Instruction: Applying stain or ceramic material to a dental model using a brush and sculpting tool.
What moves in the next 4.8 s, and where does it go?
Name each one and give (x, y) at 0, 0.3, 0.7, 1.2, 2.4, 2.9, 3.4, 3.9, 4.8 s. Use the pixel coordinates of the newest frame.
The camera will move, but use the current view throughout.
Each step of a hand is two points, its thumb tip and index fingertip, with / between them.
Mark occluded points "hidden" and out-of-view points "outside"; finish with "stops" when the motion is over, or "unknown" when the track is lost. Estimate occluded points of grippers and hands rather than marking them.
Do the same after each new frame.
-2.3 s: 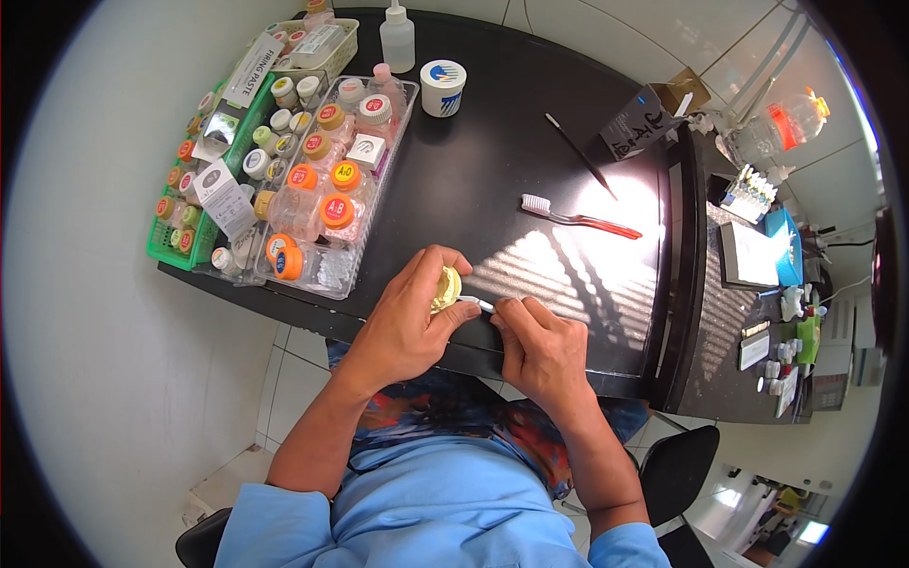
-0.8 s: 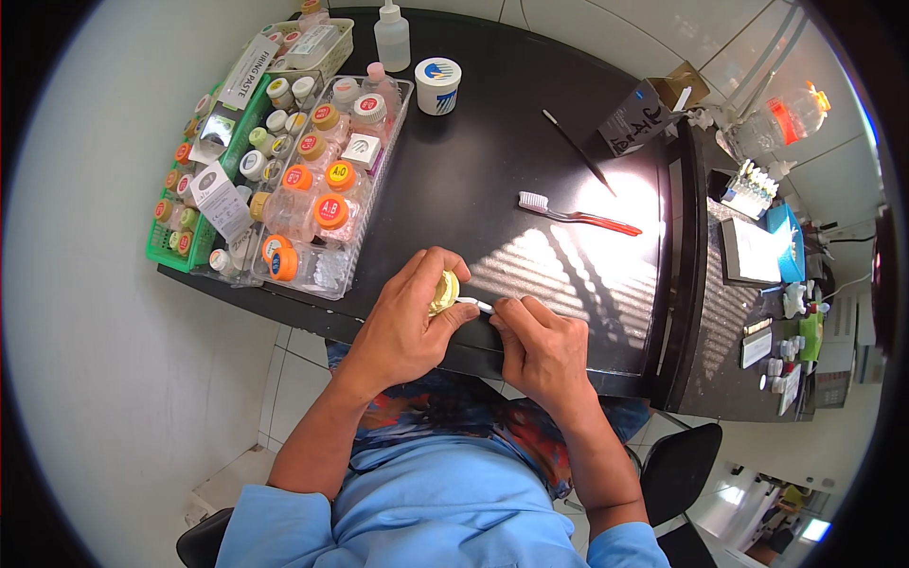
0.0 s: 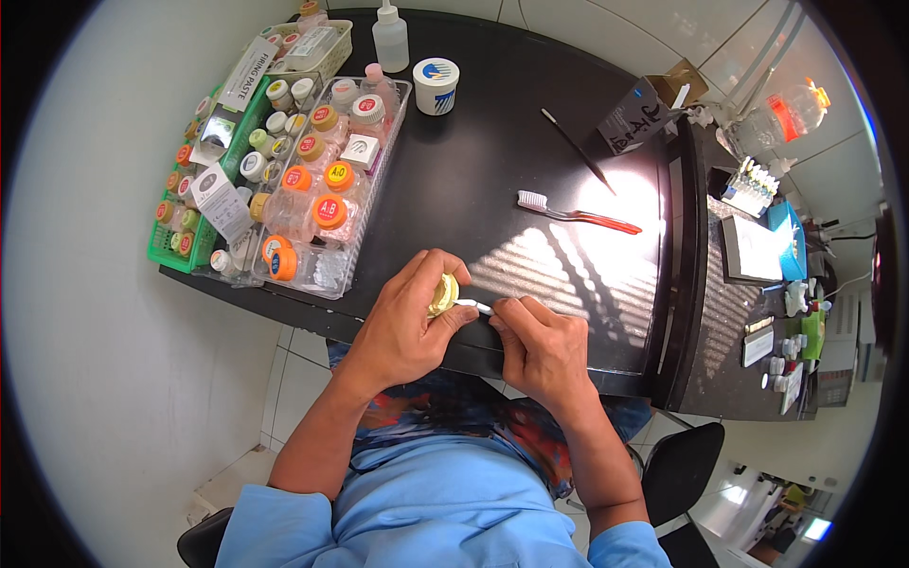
metal sculpting knife: (484, 308) (484, 309) (485, 308) (484, 311) (486, 308) (485, 313) (485, 310) (486, 309) (542, 292)
left hand: (473, 308)/(458, 282) (474, 308)/(460, 283) (474, 307)/(460, 286) (473, 311)/(460, 285) (473, 310)/(460, 291) (474, 313)/(460, 284) (472, 309)/(460, 286) (476, 307)/(459, 291) (472, 312)/(465, 258)
right hand: (495, 318)/(498, 322) (495, 318)/(498, 322) (496, 318)/(499, 321) (496, 320)/(498, 322) (497, 319)/(499, 321) (496, 321)/(500, 325) (497, 319)/(501, 325) (498, 318)/(502, 322) (547, 298)/(550, 307)

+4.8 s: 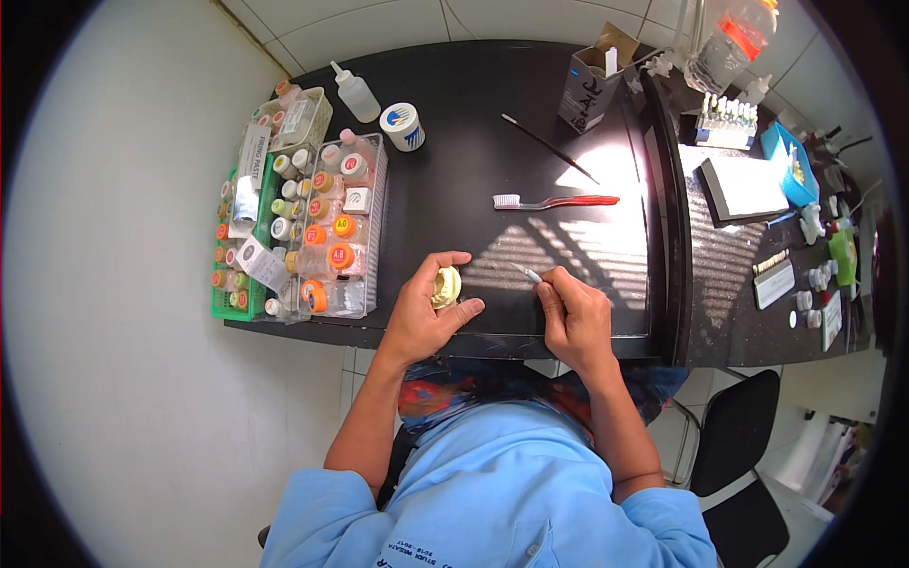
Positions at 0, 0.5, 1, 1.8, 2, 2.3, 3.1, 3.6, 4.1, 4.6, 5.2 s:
yellow dental model: (446, 287) (443, 288) (446, 287) (452, 291) (453, 290) (453, 289) (452, 290) (457, 287) (458, 289) (460, 289) (470, 288)
metal sculpting knife: (535, 278) (490, 285) (498, 280) (523, 272) (522, 271) (521, 272) (516, 274) (516, 278) (513, 279) (533, 273) (512, 269)
left hand: (481, 308)/(468, 263) (479, 310)/(463, 261) (476, 304)/(463, 261) (474, 307)/(480, 269) (476, 308)/(480, 259) (477, 307)/(480, 258) (479, 313)/(478, 268) (484, 319)/(467, 243) (489, 328)/(470, 251) (484, 319)/(458, 234) (482, 324)/(455, 231)
right hand: (540, 283)/(546, 289) (497, 295)/(506, 294) (506, 292)/(510, 292) (530, 282)/(528, 267) (529, 282)/(528, 268) (528, 282)/(528, 268) (526, 284)/(525, 274) (525, 283)/(527, 279) (523, 284)/(526, 282) (513, 283)/(520, 281) (489, 274)/(497, 284)

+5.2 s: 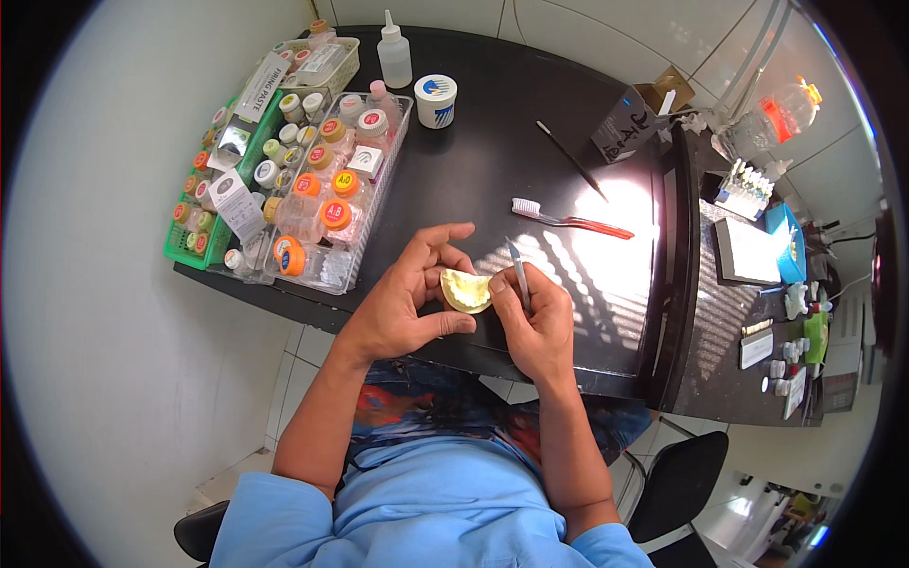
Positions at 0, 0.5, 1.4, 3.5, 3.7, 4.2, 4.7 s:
yellow dental model: (466, 290) (463, 269) (447, 271) (462, 281) stops
metal sculpting knife: (521, 278) (502, 292) (509, 299) (534, 286) stops
left hand: (470, 332)/(465, 224) (470, 302)/(474, 234) (472, 302)/(478, 240) (489, 300)/(482, 246) (489, 300)/(482, 247) (491, 303)/(485, 249) (490, 307)/(485, 252)
right hand: (491, 279)/(495, 292) (477, 290)/(492, 312) (505, 307)/(502, 277) (575, 464)/(567, 456) (582, 469)/(577, 461) (597, 476)/(593, 468) (604, 490)/(601, 482)

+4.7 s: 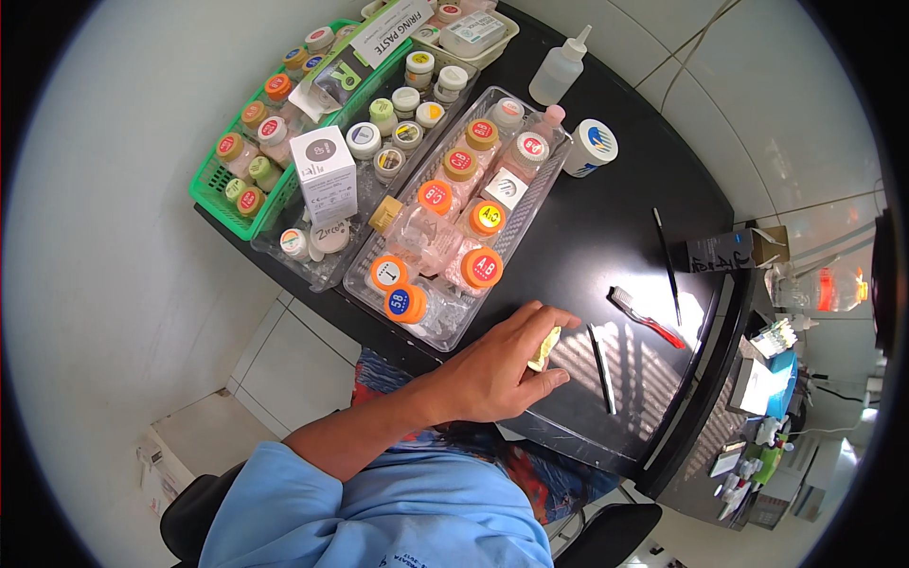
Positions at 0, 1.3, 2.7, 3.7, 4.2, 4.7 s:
yellow dental model: (544, 349) (510, 342) stops
metal sculpting knife: (602, 372) (556, 360) stops
left hand: (562, 378)/(574, 323) (536, 377)/(543, 325) (539, 362)/(540, 334) stops
right hand: (558, 529)/(557, 520) (561, 372)/(566, 350) (545, 377)/(550, 347) stops

